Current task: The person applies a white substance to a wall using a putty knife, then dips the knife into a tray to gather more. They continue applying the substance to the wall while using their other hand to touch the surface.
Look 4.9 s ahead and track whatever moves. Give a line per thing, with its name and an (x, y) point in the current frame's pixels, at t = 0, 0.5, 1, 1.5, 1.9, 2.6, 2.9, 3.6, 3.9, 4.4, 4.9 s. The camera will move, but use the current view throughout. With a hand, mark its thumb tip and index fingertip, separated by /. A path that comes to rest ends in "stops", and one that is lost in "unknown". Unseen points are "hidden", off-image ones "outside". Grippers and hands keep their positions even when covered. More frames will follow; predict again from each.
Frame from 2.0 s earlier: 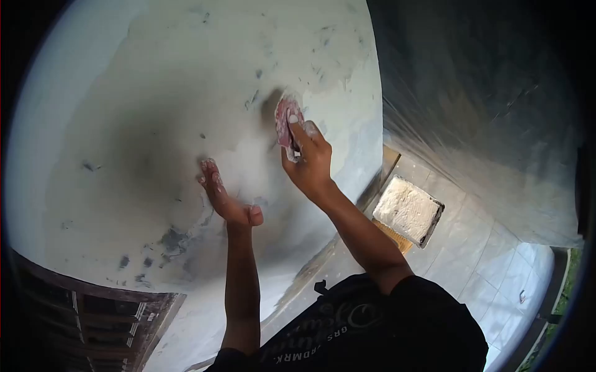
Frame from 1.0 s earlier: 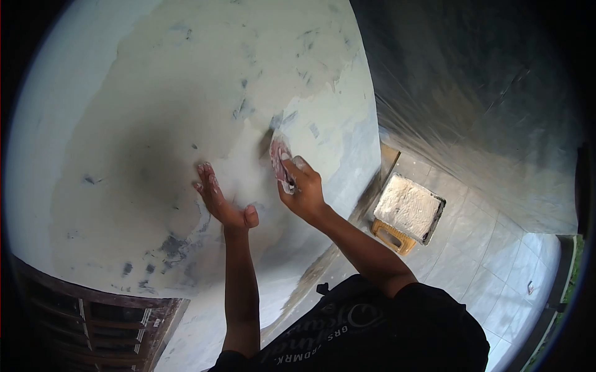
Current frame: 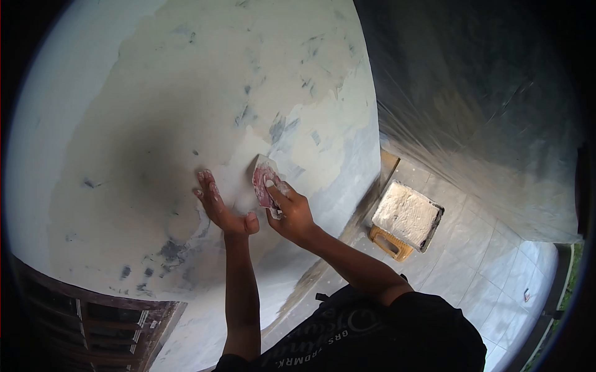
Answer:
red putty knife: (265, 182) (266, 159) (264, 147) (259, 136) (281, 112) (248, 145) (282, 131) (275, 119) (274, 177) (265, 187) (255, 182)
left hand: (249, 208)/(206, 181) (251, 209)/(209, 182) (252, 208)/(211, 179) (251, 209)/(211, 178) (250, 211)/(208, 179) (229, 202)/(184, 169) (231, 202)/(187, 166) (237, 196)/(193, 161) (241, 193)/(197, 158) stops
right hand: (270, 203)/(267, 179) (269, 186)/(266, 161) (268, 173)/(264, 148) (260, 167)/(257, 139) (278, 140)/(279, 114) (251, 175)/(247, 148) (279, 156)/(283, 129) (275, 147)/(276, 122) (277, 198)/(276, 179) (273, 206)/(268, 186) (262, 199)/(257, 176)

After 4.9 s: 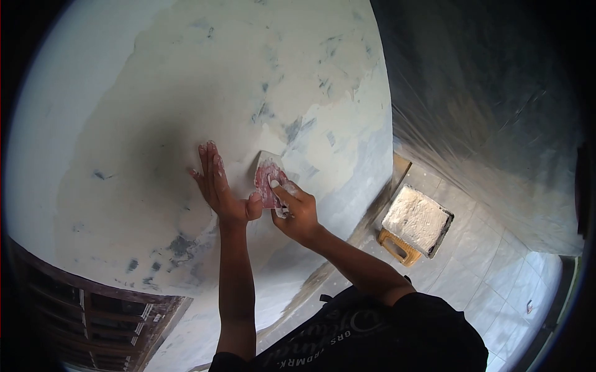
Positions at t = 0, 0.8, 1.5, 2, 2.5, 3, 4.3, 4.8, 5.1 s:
red putty knife: (269, 180) (291, 112) (260, 164) (266, 154) (277, 138) (291, 112) (278, 167) (279, 141) (304, 130)
left hand: (254, 190)/(214, 153) (250, 195)/(209, 157) (244, 202)/(197, 165) (244, 203)/(197, 165) unknown
right hand: (275, 198)/(271, 174) (289, 140)/(294, 113) (269, 192)/(261, 169) (272, 181)/(265, 157) (281, 168)/(278, 143) (288, 144)/(293, 117) (281, 195)/(278, 171) (279, 171)/(278, 145) (302, 156)/(306, 129)

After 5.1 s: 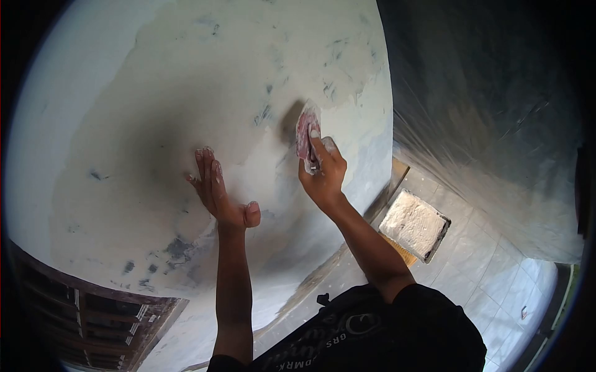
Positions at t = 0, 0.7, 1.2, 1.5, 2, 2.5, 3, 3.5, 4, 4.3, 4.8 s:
red putty knife: (307, 134) (294, 109) (308, 110) (274, 194) (271, 163) (271, 166) (276, 134) (279, 122) (290, 104) (286, 177) (279, 195)
right hand: (304, 160)/(309, 133) (295, 137)/(297, 113) (304, 135)/(310, 109) (280, 213)/(273, 193) (279, 193)/(271, 169) (279, 193)/(271, 172) (282, 165)/(275, 141) (282, 153)/(280, 128) (293, 135)/(292, 108) (294, 203)/(288, 184) (287, 213)/(281, 195)

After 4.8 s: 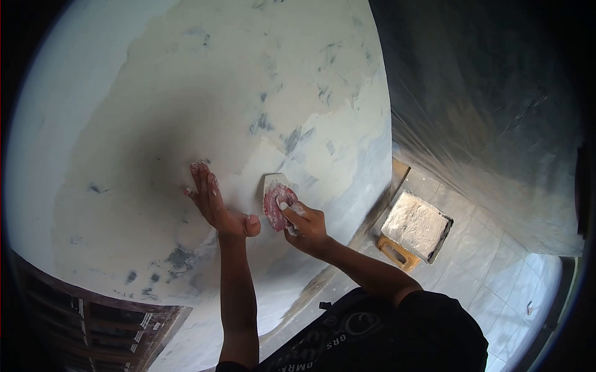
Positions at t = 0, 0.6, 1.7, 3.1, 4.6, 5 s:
red putty knife: (278, 202) (320, 195) (407, 282) (405, 210) (401, 213) (398, 215)
left hand: (243, 208)/(204, 171) (260, 216)/(216, 178) (347, 331)/(316, 313) (393, 208)/(388, 199) (390, 207)/(389, 205) (390, 207)/(389, 205)
right hand: (287, 219)/(280, 202) (315, 219)/(315, 202) (414, 292)/(415, 275) (407, 212)/(410, 210) (403, 215)/(406, 212) (400, 218)/(403, 214)

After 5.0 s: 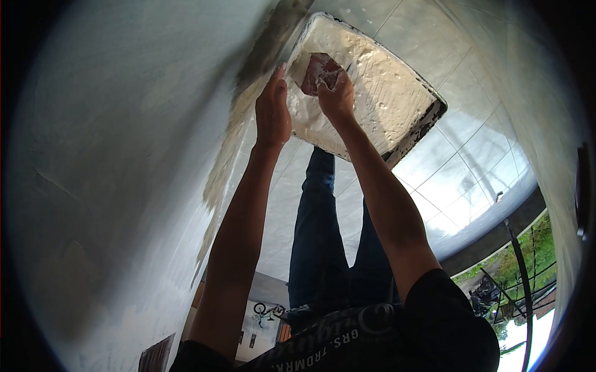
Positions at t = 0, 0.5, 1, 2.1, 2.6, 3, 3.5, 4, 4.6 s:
red putty knife: (317, 73) (310, 85) (354, 171) outside hidden hidden hidden hidden hidden
left hand: (280, 83)/(283, 66) (263, 74)/(282, 64) (163, 296)/(150, 182) outside outside outside outside outside outside
right hand: (322, 82)/(329, 69) (317, 94)/(317, 76) (372, 208)/(380, 143) outside unknown

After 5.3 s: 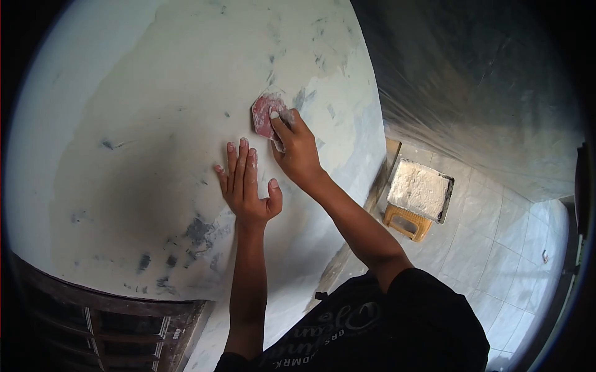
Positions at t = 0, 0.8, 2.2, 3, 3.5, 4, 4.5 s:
red putty knife: (268, 116) (290, 158) (279, 102) (285, 184) (282, 160) (288, 144) (276, 120)
right hand: (278, 138)/(273, 117) (296, 178)/(292, 156) (287, 122)/(283, 99) (292, 201)/(286, 182) (289, 183)/(284, 161) (292, 166)/(291, 144) (285, 144)/(281, 119)

